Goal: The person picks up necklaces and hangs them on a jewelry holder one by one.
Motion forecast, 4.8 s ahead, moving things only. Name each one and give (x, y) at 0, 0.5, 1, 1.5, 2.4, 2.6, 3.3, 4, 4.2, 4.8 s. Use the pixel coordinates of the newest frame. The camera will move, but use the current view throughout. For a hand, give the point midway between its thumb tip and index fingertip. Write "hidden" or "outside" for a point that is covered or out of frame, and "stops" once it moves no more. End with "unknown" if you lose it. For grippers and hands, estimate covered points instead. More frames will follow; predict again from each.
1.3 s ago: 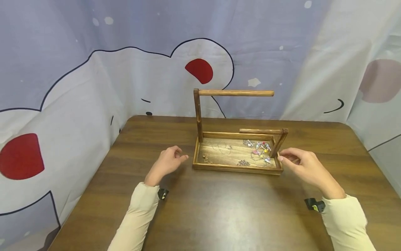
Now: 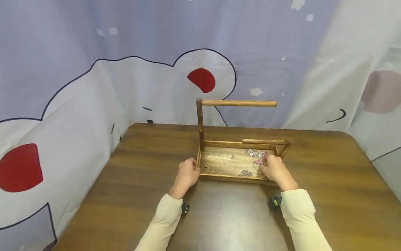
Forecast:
colorful beaded necklace: (259, 160) (258, 163) (256, 166) (254, 169) (258, 167) (257, 166) (241, 156) (237, 144) (232, 140) (235, 136)
right hand: (259, 165) (256, 168) (255, 166) (254, 164) (252, 150) (251, 146) (241, 132) (235, 117) (235, 114) (235, 105)

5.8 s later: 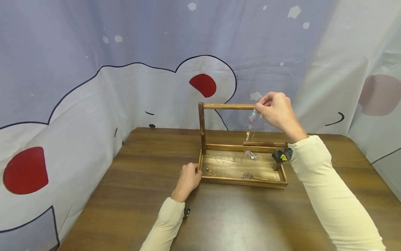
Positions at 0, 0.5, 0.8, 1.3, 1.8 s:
colorful beaded necklace: (251, 132) (262, 133) (265, 131) (269, 131) (274, 130)
right hand: (256, 107) (265, 108) (270, 107) (274, 107) (280, 105)

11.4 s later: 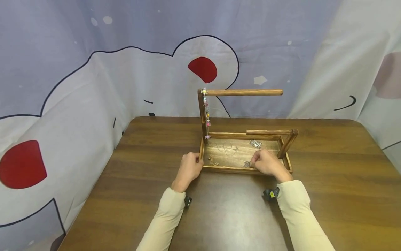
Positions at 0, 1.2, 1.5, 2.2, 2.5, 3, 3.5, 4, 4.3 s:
thin silver chain necklace: (248, 165) (250, 162) (252, 162) (255, 164) (256, 166) (256, 162) (254, 159) (252, 156) (250, 155)
right hand: (250, 163) (250, 155) (251, 153) (258, 158) (269, 167) (262, 154) (254, 145) (251, 139) (249, 135)

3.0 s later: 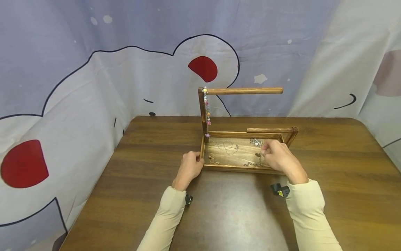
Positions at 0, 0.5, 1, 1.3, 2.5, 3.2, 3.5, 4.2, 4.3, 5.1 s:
thin silver chain necklace: (257, 161) (255, 157) (253, 155) (251, 154) (241, 128) (264, 122) (269, 121) (284, 116) (284, 114) (269, 114)
right hand: (263, 153) (254, 143) (251, 138) (249, 134) (241, 102) (263, 95) (271, 95) (287, 88) (286, 86) (270, 83)

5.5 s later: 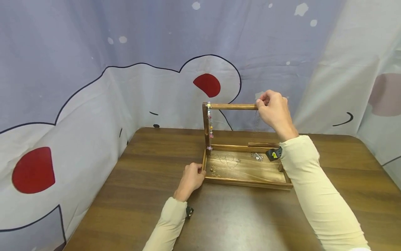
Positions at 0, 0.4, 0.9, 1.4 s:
thin silver chain necklace: (257, 128) (244, 128) (233, 128) (224, 128)
right hand: (255, 101) (243, 102) (232, 101) (222, 103)

